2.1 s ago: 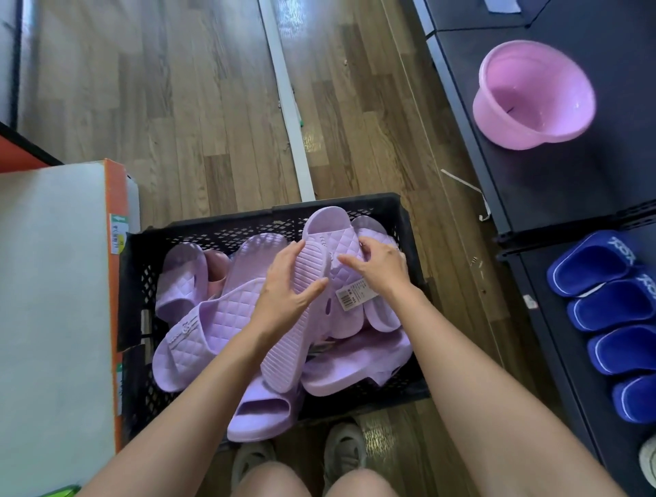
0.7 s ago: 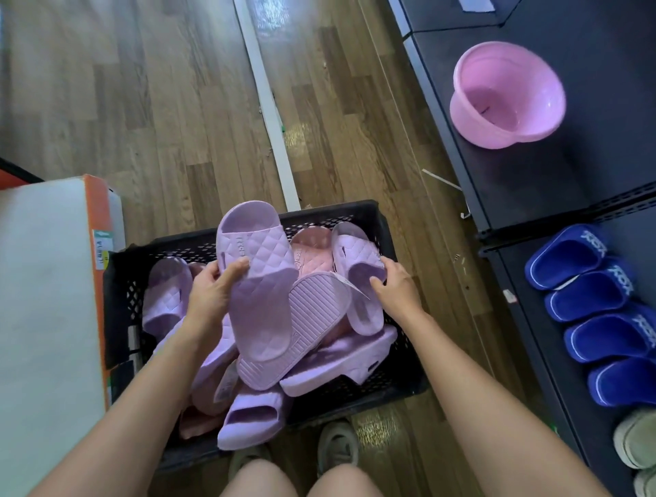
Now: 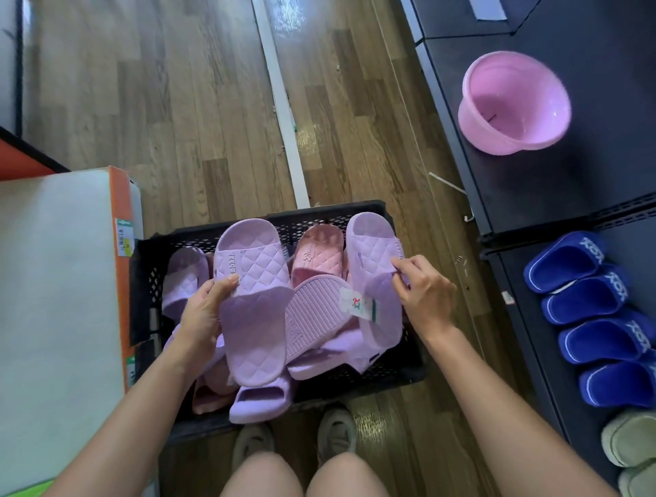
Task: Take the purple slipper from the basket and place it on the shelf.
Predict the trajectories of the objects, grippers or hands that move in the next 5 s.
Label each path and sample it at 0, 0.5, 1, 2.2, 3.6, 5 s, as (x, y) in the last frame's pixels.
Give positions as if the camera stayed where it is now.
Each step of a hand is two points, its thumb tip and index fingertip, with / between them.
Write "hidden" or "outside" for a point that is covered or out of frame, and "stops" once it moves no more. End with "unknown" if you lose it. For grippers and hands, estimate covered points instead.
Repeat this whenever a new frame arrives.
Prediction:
purple quilted slipper: (253, 300) (227, 324) (239, 330) hidden hidden hidden
purple quilted slipper: (375, 279) (348, 321) (350, 320) hidden hidden hidden
left hand: (239, 274)/(245, 274) (206, 299)/(218, 298) (225, 306)/(232, 304) unknown
right hand: (397, 277)/(395, 264) (362, 319)/(360, 309) (336, 305)/(363, 295) unknown

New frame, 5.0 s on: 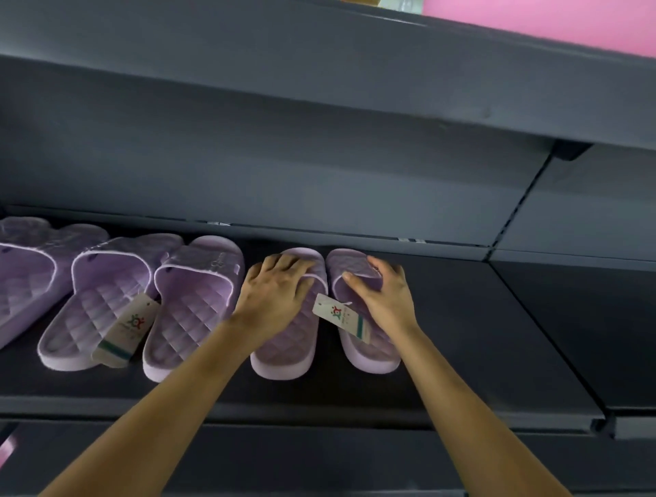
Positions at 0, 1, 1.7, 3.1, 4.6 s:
left hand: (311, 276)/(312, 259) outside unknown
right hand: (345, 273)/(365, 254) outside/(427, 487) unknown

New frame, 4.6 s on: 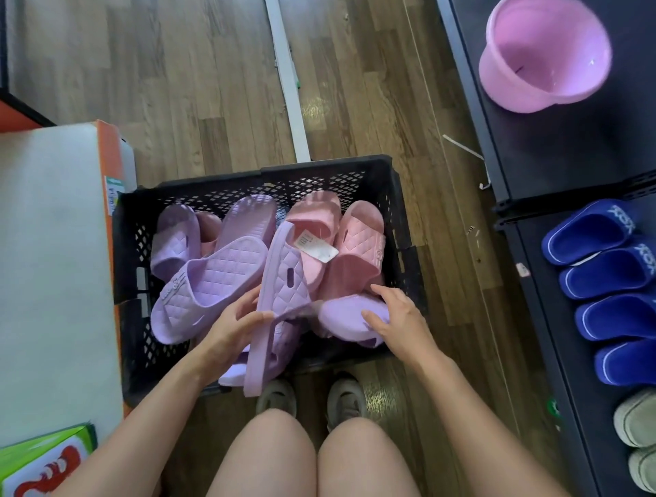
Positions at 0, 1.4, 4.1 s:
purple quilted slipper: (275, 302) (229, 297) hidden
purple quilted slipper: (351, 317) (393, 267) hidden
left hand: (282, 322)/(287, 288) (244, 284)/(210, 272) unknown
right hand: (367, 306)/(370, 282) (429, 280)/(443, 269) unknown

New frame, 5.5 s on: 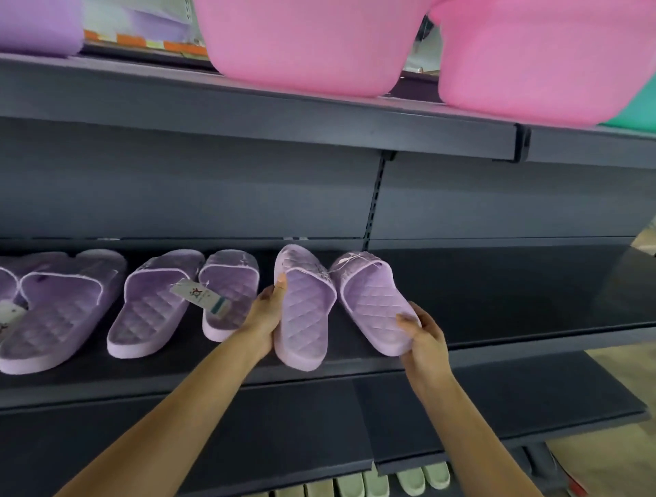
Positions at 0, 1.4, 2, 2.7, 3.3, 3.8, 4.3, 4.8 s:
purple quilted slipper: (373, 302) (349, 295) (351, 302) (351, 302) hidden hidden hidden hidden
left hand: (285, 270)/(298, 287) (300, 298)/(289, 255) (251, 358)/(247, 304) outside unknown
right hand: (393, 319)/(395, 302) (337, 321)/(356, 292) (374, 387)/(384, 341) outside unknown

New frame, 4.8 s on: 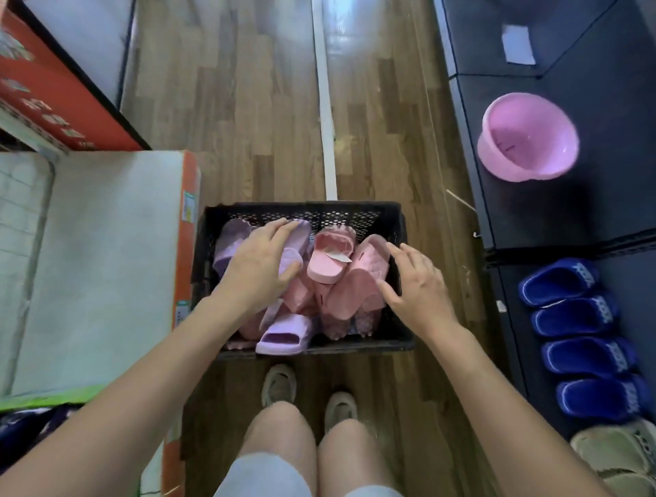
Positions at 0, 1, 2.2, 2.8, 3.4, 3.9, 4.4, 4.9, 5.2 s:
purple quilted slipper: (283, 268) (283, 268) (296, 252) (335, 261) (335, 258) (348, 267) (344, 269) (349, 263) (361, 267)
purple quilted slipper: (297, 236) (297, 236) (297, 236) (279, 251) (270, 253) (236, 257) (246, 264) stops
left hand: (298, 259)/(293, 221) (318, 242)/(315, 223) (316, 280)/(334, 229) (296, 276)/(273, 249) (269, 270)/(266, 257) (227, 271)/(239, 271) (259, 325)/(240, 329) (267, 343)/(273, 339) (264, 324)/(266, 317)
right hand: (378, 274)/(387, 238) (359, 274)/(375, 246) (325, 256)/(321, 252) (360, 285)/(360, 276) (357, 284)/(359, 276) (367, 295)/(368, 290) (364, 296)/(365, 290) (369, 292)/(369, 288) (375, 304)/(377, 290)

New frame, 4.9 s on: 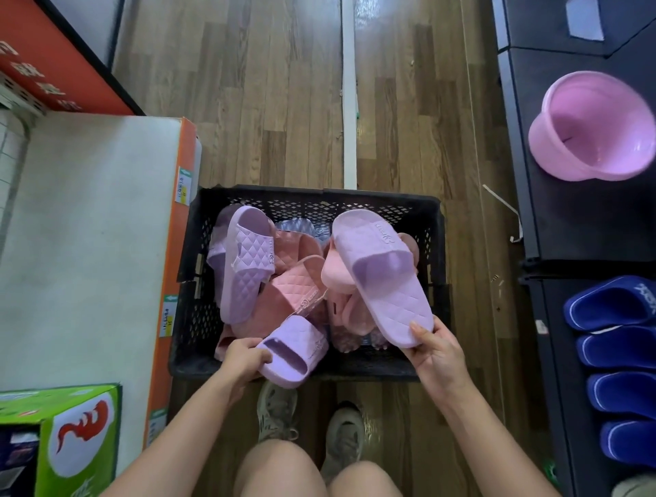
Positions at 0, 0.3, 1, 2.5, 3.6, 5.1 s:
purple quilted slipper: (381, 277) (395, 283) (415, 269) hidden hidden hidden
purple quilted slipper: (292, 350) (287, 351) (324, 319) hidden hidden hidden
left hand: (267, 363)/(274, 358) (264, 343)/(267, 334) (299, 224)/(284, 260) unknown
right hand: (409, 322)/(401, 308) (412, 334)/(411, 311) (455, 323)/(434, 299) unknown

